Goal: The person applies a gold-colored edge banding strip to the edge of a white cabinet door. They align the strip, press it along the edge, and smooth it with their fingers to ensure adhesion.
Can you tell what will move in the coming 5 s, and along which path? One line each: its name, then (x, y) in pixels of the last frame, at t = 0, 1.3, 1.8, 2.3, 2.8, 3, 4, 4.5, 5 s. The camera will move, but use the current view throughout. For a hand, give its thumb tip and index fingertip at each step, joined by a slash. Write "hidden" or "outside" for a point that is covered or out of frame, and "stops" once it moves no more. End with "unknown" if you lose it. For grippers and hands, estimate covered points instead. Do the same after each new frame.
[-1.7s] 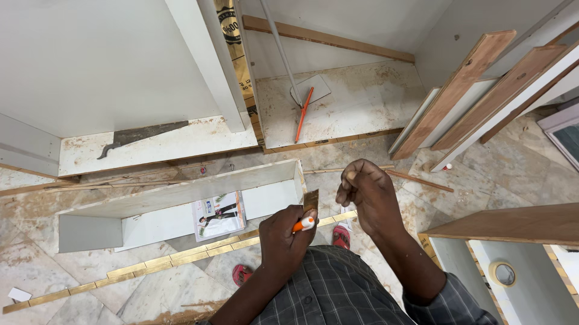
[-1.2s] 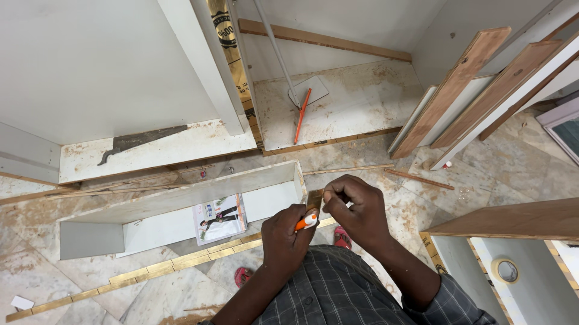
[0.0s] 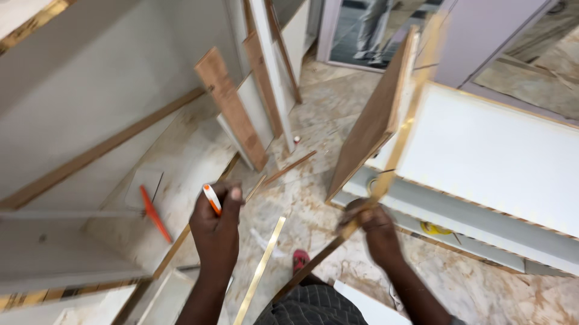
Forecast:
gold edge banding strip: (364, 213) (391, 145) (392, 135) (397, 140) (401, 117) (400, 115) (401, 109) stops
orange and white pen: (213, 199) (333, 113) (378, 87) (383, 74) (387, 70) (386, 70) (386, 72) (388, 66) (393, 71)
left hand: (236, 190)/(236, 186) (344, 114)/(344, 113) (387, 90)/(382, 79) (393, 84)/(392, 64) (397, 76)/(397, 69) (398, 74)/(398, 68) (397, 78)/(399, 72) (399, 70)/(398, 65) (399, 77)/(407, 72)
right hand: (363, 209)/(348, 216) (386, 157)/(394, 146) (388, 146)/(395, 138) (389, 169)/(397, 159) (394, 142)/(401, 136) (393, 140)/(400, 137) (392, 133)/(399, 126) (389, 137)/(397, 127) (392, 131)/(400, 124)

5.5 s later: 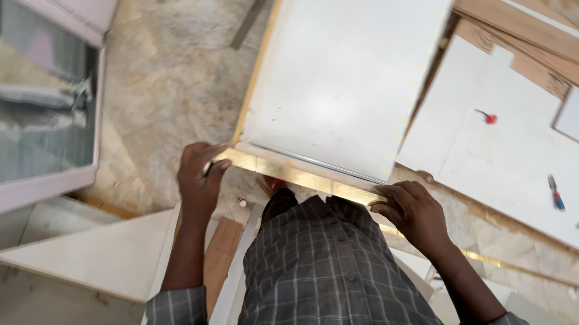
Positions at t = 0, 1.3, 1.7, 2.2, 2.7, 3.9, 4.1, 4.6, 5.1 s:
gold edge banding strip: (366, 198) (456, 212) (456, 214) (449, 211) (449, 213) (443, 218) (432, 216) (424, 211) (503, 196)
orange and white pen: (207, 168) (221, 165) (227, 177) (230, 192) (231, 194) (229, 196) (233, 199) (320, 203) (435, 224)
left hand: (230, 160)/(221, 147) (242, 156)/(234, 148) (246, 162)/(238, 152) (244, 161)/(235, 148) (237, 165)/(229, 158) (232, 163)/(224, 159) (236, 168)/(216, 163) (368, 207)/(378, 184) (461, 232)/(449, 216)
right hand: (373, 210)/(379, 189) (462, 219)/(454, 204) (466, 220)/(458, 212) (462, 218)/(463, 215) (461, 217)/(461, 215) (453, 223)/(457, 218) (443, 222)/(456, 219) (431, 215)/(440, 211) (510, 203)/(501, 201)

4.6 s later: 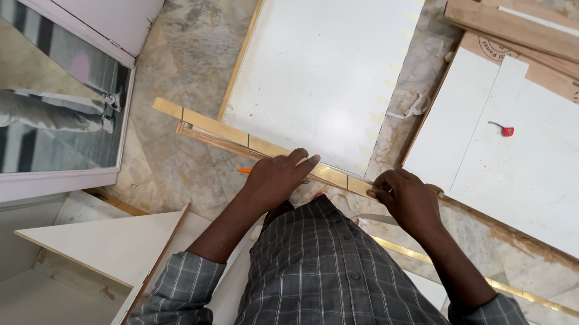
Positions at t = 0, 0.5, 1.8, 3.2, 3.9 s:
gold edge banding strip: (360, 187) (414, 160) (199, 132) (194, 137) (219, 148)
orange and white pen: (252, 171) (346, 189) hidden (151, 140) hidden
left hand: (302, 180)/(312, 156) (369, 196)/(365, 183) (158, 104)/(149, 105) (174, 141)/(172, 123) (177, 146)/(175, 132)
right hand: (369, 193)/(381, 190) (417, 166)/(414, 166) (355, 183)/(359, 177) (419, 229)/(433, 230) (385, 221)/(396, 206)

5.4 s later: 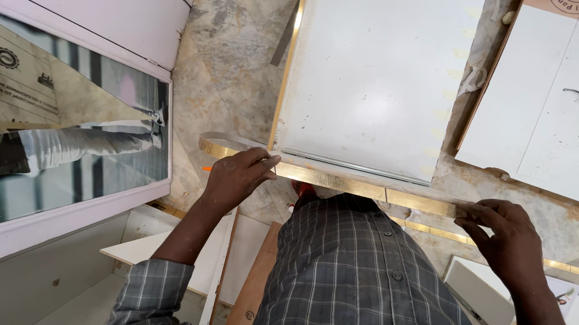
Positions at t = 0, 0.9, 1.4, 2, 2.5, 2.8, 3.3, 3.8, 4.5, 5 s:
gold edge banding strip: (282, 169) (297, 169) (300, 169) (299, 170) (296, 168) (295, 168) (301, 167) (309, 163) (353, 178) (364, 183)
orange and white pen: (212, 169) (205, 162) hidden hidden (213, 162) (212, 160) (210, 168) (396, 182) (411, 182) (414, 185)
left hand: (274, 179)/(277, 159) (261, 170)/(264, 151) (255, 170)/(260, 151) (259, 170)/(263, 153) (261, 171)/(266, 152) (260, 173)/(265, 153) (261, 171)/(271, 155) (442, 217)/(469, 209) (447, 210)/(471, 206) (452, 210)/(467, 208)
right hand: (463, 224)/(471, 210) (486, 226)/(502, 212) (492, 222)/(503, 208) (497, 223)/(500, 208) (497, 223)/(501, 209) (501, 224)/(502, 213) (485, 219)/(495, 214) (483, 215)/(496, 210) (490, 219)/(491, 213) (493, 222)/(489, 214)

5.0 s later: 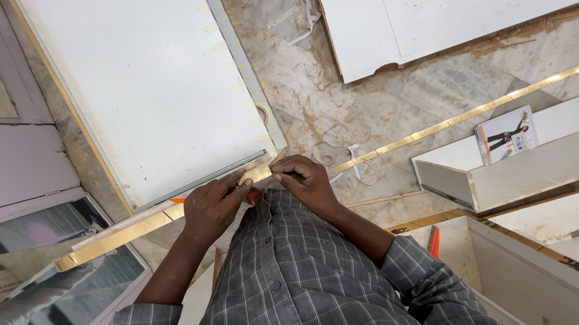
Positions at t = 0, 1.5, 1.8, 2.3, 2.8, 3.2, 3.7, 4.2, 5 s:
gold edge banding strip: (95, 248) (59, 265) (58, 269) (88, 256) (69, 261) (76, 255) (81, 256) (87, 252) (98, 258)
orange and white pen: (180, 200) (90, 264) (100, 263) (99, 273) (92, 277) (104, 266) (112, 266) (117, 262) (116, 270)
left hand: (243, 189)/(249, 181) (150, 243)/(148, 231) (150, 248)/(146, 239) (136, 256)/(132, 257) (90, 265)/(91, 252) (97, 251)/(96, 236) (105, 248)/(100, 238) (113, 244)/(105, 234) (119, 250)/(107, 242)
right hand: (277, 177)/(274, 171) (277, 189)/(278, 186) (254, 195)/(259, 190) (196, 226)/(190, 221) (204, 221)/(200, 215) (209, 216)/(194, 206) (213, 213)/(199, 204) (213, 210)/(197, 202) (225, 214)/(208, 211)

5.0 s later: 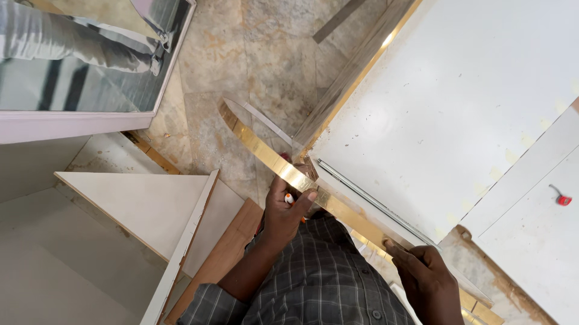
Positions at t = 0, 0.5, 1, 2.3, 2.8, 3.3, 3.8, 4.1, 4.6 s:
gold edge banding strip: (270, 158) (268, 157) (271, 157) (272, 169) (261, 158) (255, 152) (255, 150) (251, 153) (257, 151)
orange and white pen: (289, 198) (290, 198) (287, 197) (274, 192) (278, 206) (272, 191) (276, 192) (274, 194) (265, 196)
left hand: (314, 193)/(306, 170) (313, 192)/(306, 169) (312, 191)/(305, 170) (299, 186)/(288, 161) (291, 181)/(291, 159) (293, 181)/(288, 158) (297, 185)/(290, 160) (296, 187)/(288, 161) (287, 186)/(280, 166)
right hand: (396, 263)/(388, 245) (395, 259)/(392, 247) (386, 258)/(386, 240) (376, 253)/(372, 238) (380, 255)/(376, 240) (379, 256)/(377, 239) (385, 259)/(383, 242) (359, 244)/(363, 230) (326, 221)/(324, 203)

